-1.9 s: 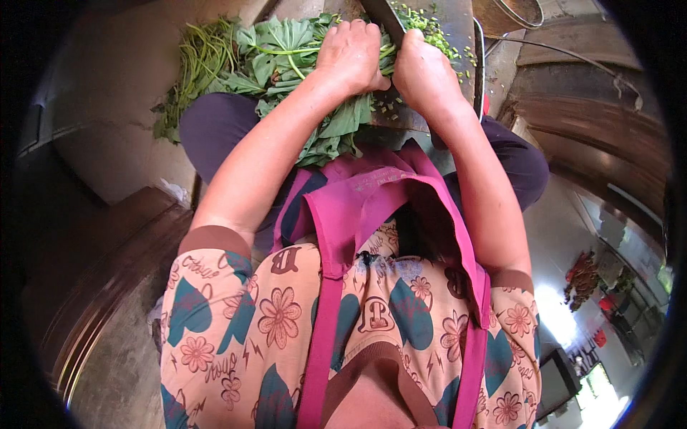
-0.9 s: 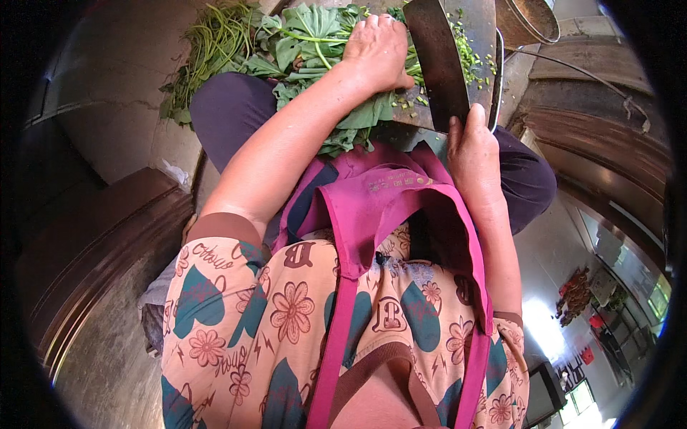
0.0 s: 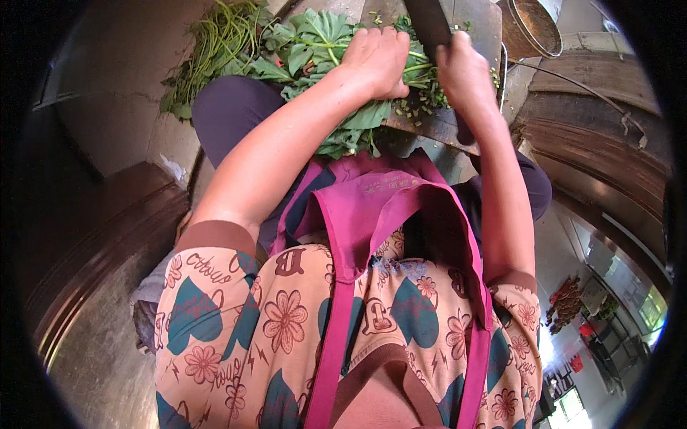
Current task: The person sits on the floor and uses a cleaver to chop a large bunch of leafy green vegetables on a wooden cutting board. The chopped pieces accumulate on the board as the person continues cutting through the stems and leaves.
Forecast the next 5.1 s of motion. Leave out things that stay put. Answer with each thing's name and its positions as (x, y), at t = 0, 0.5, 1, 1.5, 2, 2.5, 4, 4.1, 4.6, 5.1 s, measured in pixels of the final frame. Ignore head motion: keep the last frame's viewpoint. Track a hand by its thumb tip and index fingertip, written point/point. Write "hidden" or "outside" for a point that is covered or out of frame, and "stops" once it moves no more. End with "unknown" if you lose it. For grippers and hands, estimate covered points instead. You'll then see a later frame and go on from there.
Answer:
dark metal cleaver: (432, 26) (453, 88) (419, 28) (404, 16) (476, 29) (461, 72) (423, 23) (429, 23) (455, 75) (427, 13)
bunch of broad leafy greens: (333, 69) (333, 76) (328, 69) (329, 72) (334, 53) (340, 71) (331, 72) (331, 69) (335, 71) (340, 72)
left hand: (401, 84)/(393, 45) (409, 90)/(401, 53) (400, 78)/(390, 43) (399, 79)/(391, 44) (409, 71)/(399, 33) (421, 78)/(409, 40) (406, 82)/(398, 47) (408, 81)/(400, 42) (412, 80)/(396, 44) (421, 81)/(411, 44)
right hand: (441, 46)/(454, 46) (466, 148)/(481, 149) (436, 63)/(442, 61) (420, 45)/(425, 42) (482, 50)/(496, 54) (470, 132)/(484, 132) (439, 58)/(449, 56) (442, 50)/(455, 54) (474, 133)/(484, 134) (438, 28)/(448, 28)

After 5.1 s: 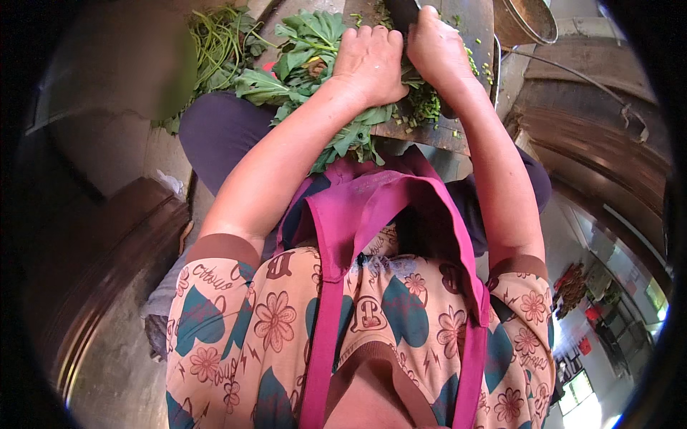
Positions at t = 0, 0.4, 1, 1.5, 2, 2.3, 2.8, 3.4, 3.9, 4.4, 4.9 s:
dark metal cleaver: (404, 12) (455, 48) (411, 30) (409, 40) (450, 13) (474, 18) (413, 28) (569, 35) (396, 11) (437, 8) (393, 12)
bunch of broad leafy greens: (322, 77) (322, 71) (322, 77) (316, 77) (317, 71) (318, 62) (316, 66) (305, 52) stops
left hand: (402, 80)/(389, 45) (398, 72)/(382, 40) (397, 76)/(386, 44) (392, 72)/(379, 42) (374, 53)/(355, 23) (396, 50)/(376, 15) (392, 63)/(373, 20) (361, 49)/(366, 30) (362, 52)/(367, 32) (367, 40)/(371, 31) (364, 46)/(368, 37)
right hand: (416, 26)/(426, 25) (474, 99)/(488, 101) (428, 74)/(438, 69) (431, 88)/(437, 84) (457, 35)/(471, 37) (457, 61)/(481, 54) (422, 73)/(435, 73) (524, 37)/(533, 45) (411, 59)/(428, 54) (433, 42)/(450, 43) (407, 54)/(421, 51)

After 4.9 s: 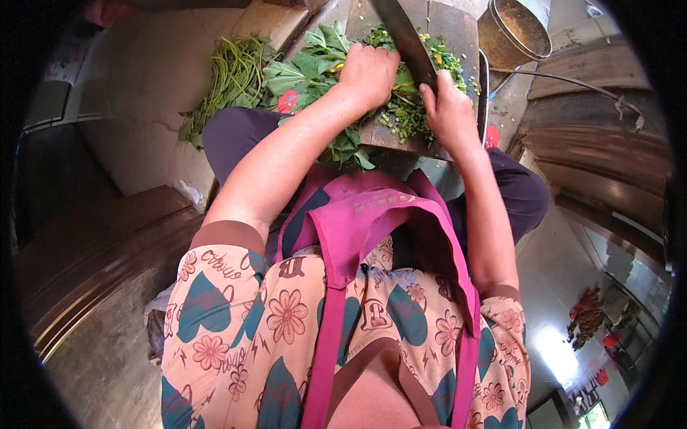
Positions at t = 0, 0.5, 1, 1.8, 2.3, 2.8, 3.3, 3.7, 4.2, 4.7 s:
dark metal cleaver: (408, 41) (454, 32) (430, 47) (424, 40) (466, 51) (434, 39) (469, 37) (404, 40) (452, 42) (458, 49)
bunch of broad leafy greens: (331, 84) (331, 82) (336, 85) (333, 87) (349, 96) (342, 102) (346, 101) (343, 102) (342, 102) (334, 67)
left hand: (383, 75)/(387, 66) (384, 69)/(389, 59) (387, 80)/(386, 60) (383, 81)/(382, 64) (393, 75)/(383, 62) (388, 75)/(378, 63) (392, 78)/(382, 61) (392, 81)/(379, 62) (391, 75)/(380, 54) (399, 57)/(399, 43)
right hand: (422, 81)/(435, 78) (447, 55)/(465, 60) (433, 92)/(447, 93) (433, 78)/(448, 77) (446, 102)/(465, 89) (438, 83)/(451, 79) (446, 79)/(460, 78) (414, 72)/(431, 72) (445, 67)/(461, 67) (448, 89)/(462, 91)

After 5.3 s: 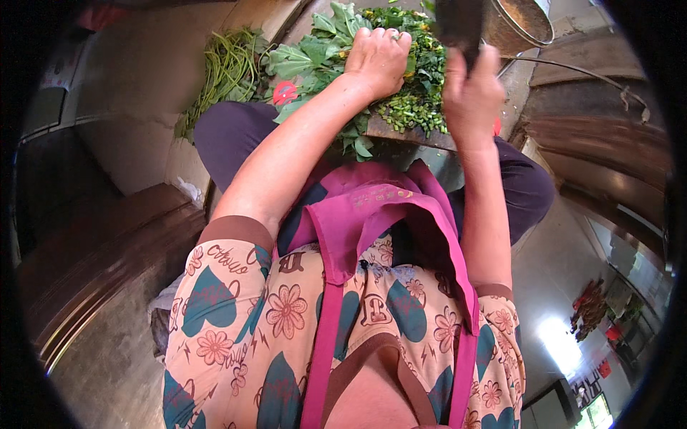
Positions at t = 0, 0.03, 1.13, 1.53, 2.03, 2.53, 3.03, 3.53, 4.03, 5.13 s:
dark metal cleaver: (459, 23) (449, 23) (445, 24) (402, 30) (481, 24) (445, 25) (411, 28) (451, 26) (416, 25) (458, 20)
left hand: (396, 66)/(400, 45) (395, 66)/(399, 45) (385, 65)/(387, 49) (384, 67)/(380, 46) (378, 79)/(376, 46) (375, 60)/(377, 51) (371, 64)/(376, 50) (380, 63)/(374, 42) (392, 53)/(377, 42) (385, 56)/(371, 45)
right hand: (443, 53)/(459, 53) (434, 58)/(449, 58) (430, 74)/(448, 68) (421, 80)/(438, 78) (459, 65)/(482, 57) (428, 74)/(445, 67) (424, 72)/(441, 67) (433, 70)/(450, 65) (429, 70)/(443, 64) (441, 59)/(463, 53)

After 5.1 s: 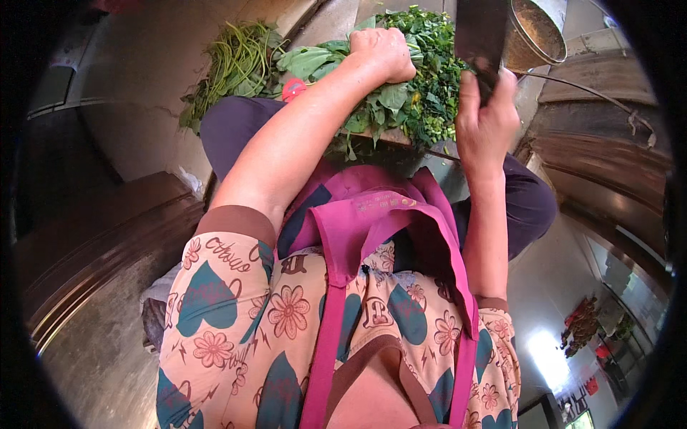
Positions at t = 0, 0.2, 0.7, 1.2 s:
dark metal cleaver: (481, 35) (419, 29) (465, 32) (445, 50)
left hand: (402, 63)/(388, 50) (401, 64)/(388, 47) (401, 69)/(388, 45) (425, 99)/(392, 41)
right hand: (461, 72)/(483, 68) (435, 73)/(451, 70) (451, 68)/(470, 64) (450, 103)/(465, 99)

